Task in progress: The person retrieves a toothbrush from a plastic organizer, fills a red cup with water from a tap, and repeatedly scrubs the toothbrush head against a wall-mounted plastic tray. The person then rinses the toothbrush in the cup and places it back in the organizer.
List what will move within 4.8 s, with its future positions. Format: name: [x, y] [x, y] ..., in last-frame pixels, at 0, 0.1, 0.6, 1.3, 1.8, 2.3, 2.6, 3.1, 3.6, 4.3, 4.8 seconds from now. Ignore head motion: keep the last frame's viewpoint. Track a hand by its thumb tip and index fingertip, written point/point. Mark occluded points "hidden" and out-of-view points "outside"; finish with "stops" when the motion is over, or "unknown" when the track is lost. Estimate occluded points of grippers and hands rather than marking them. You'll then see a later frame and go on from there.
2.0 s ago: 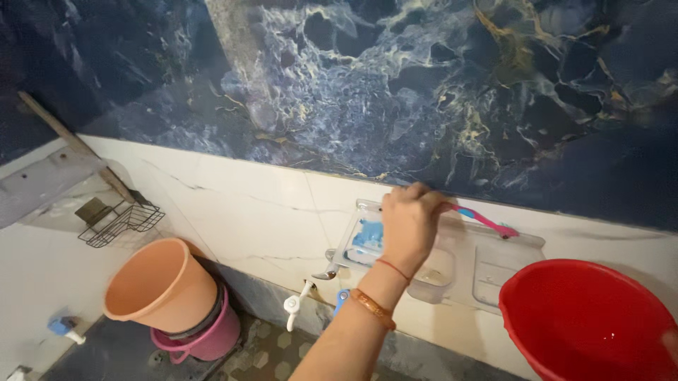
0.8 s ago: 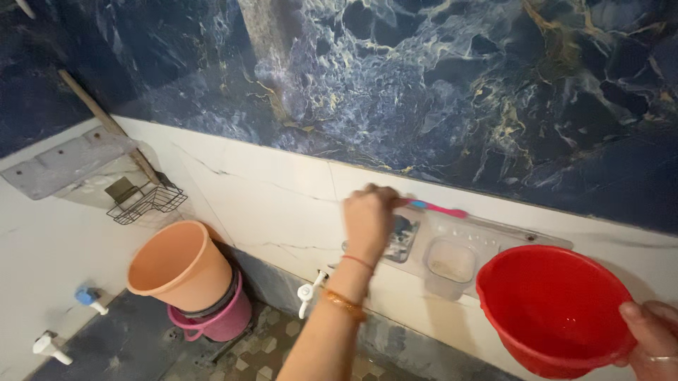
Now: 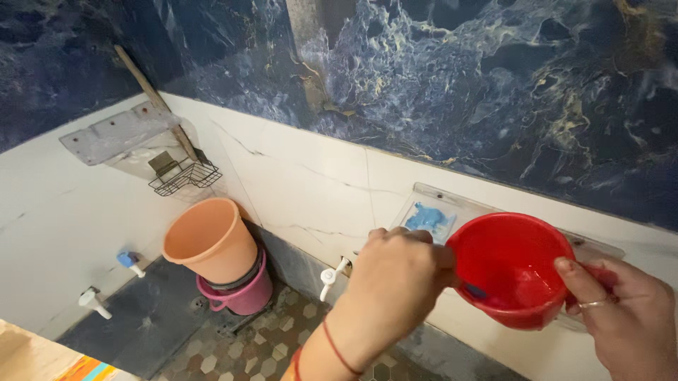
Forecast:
pink and blue toothbrush: [472, 290] [461, 253] [450, 199] [420, 182] [422, 191] [438, 193] [402, 176] [415, 192] [459, 239] [426, 223] [418, 255]
red plastic cup: [511, 269] [516, 263] [524, 251] [589, 263] [588, 265] [579, 268] [575, 272] [563, 263] [520, 247] [511, 220] [518, 216]
left hand: [451, 266]/[446, 267] [435, 249]/[431, 247] [431, 199]/[427, 196] [408, 183]/[404, 179] [404, 190]/[402, 186] [404, 190]/[401, 187] [386, 181]/[380, 179] [386, 192]/[382, 190] [432, 237]/[424, 227] [405, 234]/[390, 228] [400, 273]/[400, 262]
right hand: [563, 262]/[559, 270] [571, 258]/[563, 267] [588, 246]/[575, 256] [669, 266]/[649, 288] [665, 265]/[649, 282] [657, 270]/[640, 287] [653, 269]/[634, 293] [635, 262]/[619, 280] [577, 245]/[565, 246] [564, 216]/[554, 238] [571, 221]/[557, 250]

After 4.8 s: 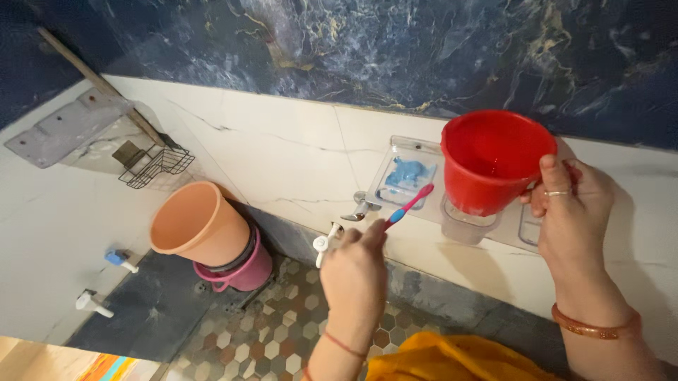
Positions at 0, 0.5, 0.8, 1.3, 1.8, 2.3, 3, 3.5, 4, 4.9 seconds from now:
pink and blue toothbrush: [396, 216] [397, 226] [378, 219] [410, 252] [369, 242] [420, 256] [433, 261] [404, 247] [448, 263] [440, 263]
red plastic cup: [496, 160] [493, 160] [497, 160] [495, 160] [490, 158] [495, 159] [495, 159] [495, 160] [513, 163] [552, 167]
left hand: [379, 237]/[378, 226] [385, 254]/[382, 239] [378, 249]/[369, 232] [386, 276]/[384, 254] [368, 277]/[367, 260] [395, 278]/[395, 257] [406, 285]/[408, 262] [393, 278]/[396, 260] [425, 288]/[431, 267] [410, 288]/[419, 268]
right hand: [552, 158]/[539, 191] [544, 166]/[533, 189] [546, 170]/[534, 188] [542, 170]/[531, 188] [536, 174]/[526, 185] [540, 172]/[531, 190] [538, 171]/[527, 186] [543, 172]/[531, 192] [571, 169]/[554, 190] [611, 175]/[595, 205]

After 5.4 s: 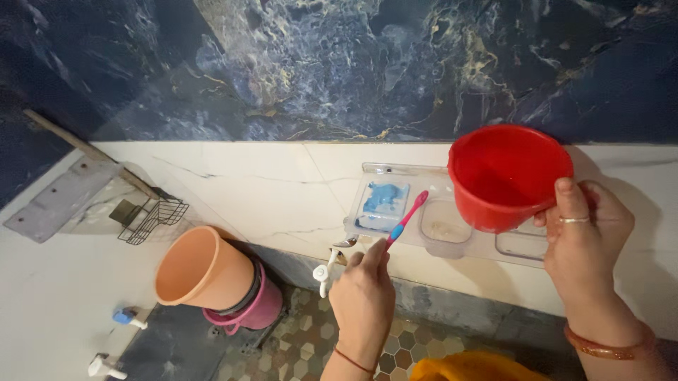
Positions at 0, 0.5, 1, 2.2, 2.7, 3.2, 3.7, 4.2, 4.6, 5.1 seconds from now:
pink and blue toothbrush: [396, 232] [402, 219] [406, 222] [190, 358] [118, 347] [92, 267] [92, 256] [6, 259] [60, 255] [56, 251]
red plastic cup: [509, 176] [507, 177] [508, 175] [219, 324] [139, 321] [111, 256] [108, 249] [103, 235] [111, 233] [108, 231]
left hand: [382, 257]/[381, 246] [390, 244]/[388, 234] [395, 246]/[394, 233] [181, 380]/[178, 376] [110, 368]/[108, 359] [84, 289]/[81, 282] [86, 270]/[86, 268] outside/[0, 277] [71, 263]/[67, 261] [68, 257]/[65, 256]
right hand: [561, 181]/[552, 211] [562, 182]/[552, 207] [564, 179]/[554, 210] [243, 316]/[268, 306] [157, 311]/[179, 302] [127, 243]/[149, 238] [125, 232]/[144, 229] [116, 216]/[125, 222] [121, 213]/[134, 220] [120, 211]/[131, 220]

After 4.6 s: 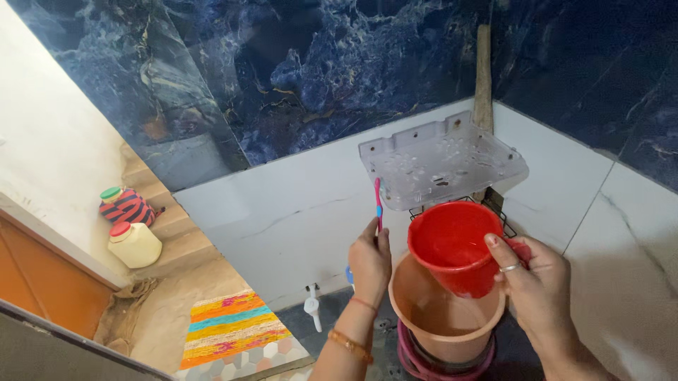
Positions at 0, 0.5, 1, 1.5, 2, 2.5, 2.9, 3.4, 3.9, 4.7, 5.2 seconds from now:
pink and blue toothbrush: [379, 212] [375, 199] [382, 214] [388, 235] [388, 226] [403, 253] [376, 221] [361, 220] [376, 208] [375, 213] [384, 211]
red plastic cup: [457, 248] [459, 246] [459, 254] [463, 255] [462, 246] [467, 246] [479, 254] [464, 249] [458, 246] [471, 240] [474, 240]
left hand: [384, 230]/[377, 220] [381, 217]/[375, 209] [387, 233]/[382, 223] [396, 252]/[388, 238] [401, 255]/[394, 246] [404, 280]/[399, 257] [361, 240]/[364, 228] [350, 230]/[352, 221] [358, 215]/[363, 207] [360, 220]/[362, 214] [359, 221]/[360, 216]
right hand: [492, 241]/[495, 258] [498, 240]/[498, 259] [500, 248]/[498, 261] [501, 247]/[499, 260] [496, 242]/[496, 259] [501, 243]/[502, 257] [516, 253]/[514, 267] [497, 244]/[495, 256] [490, 240]/[488, 250] [501, 232]/[501, 246] [507, 234]/[506, 248]

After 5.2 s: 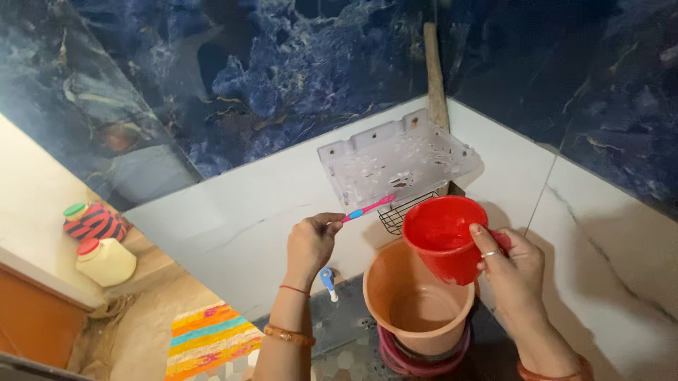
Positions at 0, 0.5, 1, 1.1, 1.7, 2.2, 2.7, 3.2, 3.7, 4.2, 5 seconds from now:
pink and blue toothbrush: [356, 214] [342, 219] [334, 228] [368, 233] [392, 211] [421, 207] [405, 201] [414, 185] [420, 189] [429, 191] [425, 199]
red plastic cup: [446, 238] [448, 239] [451, 245] [448, 247] [460, 249] [472, 241] [463, 236] [455, 229] [454, 220] [458, 218] [453, 226]
left hand: [331, 227]/[332, 221] [330, 227]/[330, 221] [319, 240]/[322, 234] [343, 249]/[348, 243] [373, 223]/[376, 222] [408, 219]/[406, 217] [395, 211]/[393, 208] [401, 193]/[401, 193] [405, 202]/[408, 200] [413, 201]/[415, 203] [407, 210]/[409, 211]
right hand: [478, 230]/[478, 244] [480, 230]/[483, 246] [482, 237]/[483, 250] [477, 240]/[478, 254] [486, 248]/[490, 265] [499, 235]/[502, 250] [490, 229]/[492, 243] [480, 222]/[485, 241] [480, 212]/[483, 228] [480, 209]/[484, 224] [476, 216]/[480, 228]

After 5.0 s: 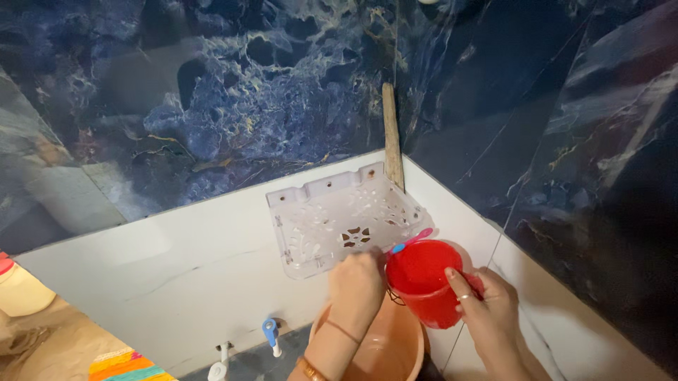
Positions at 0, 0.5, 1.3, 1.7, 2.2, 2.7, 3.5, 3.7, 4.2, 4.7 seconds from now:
pink and blue toothbrush: [398, 249] [395, 249] [381, 249] [379, 251] [369, 256] [389, 289] [379, 206] [379, 209] [385, 219] [351, 211]
red plastic cup: [426, 282] [429, 281] [426, 277] [425, 279] [427, 277] [412, 283] [419, 274] stops
left hand: [379, 260]/[380, 261] [379, 260]/[376, 266] [366, 261]/[363, 267] [368, 259]/[361, 268] [353, 267]/[347, 273] [375, 290]/[371, 292] [369, 215]/[373, 210] [369, 225]/[375, 220] [371, 229]/[372, 227] [342, 234]/[348, 222]
right hand: [450, 273]/[454, 286] [452, 272]/[453, 282] [450, 267]/[452, 279] [448, 270]/[452, 287] [450, 270]/[456, 288] [436, 286]/[447, 300] [446, 269]/[447, 282] stops

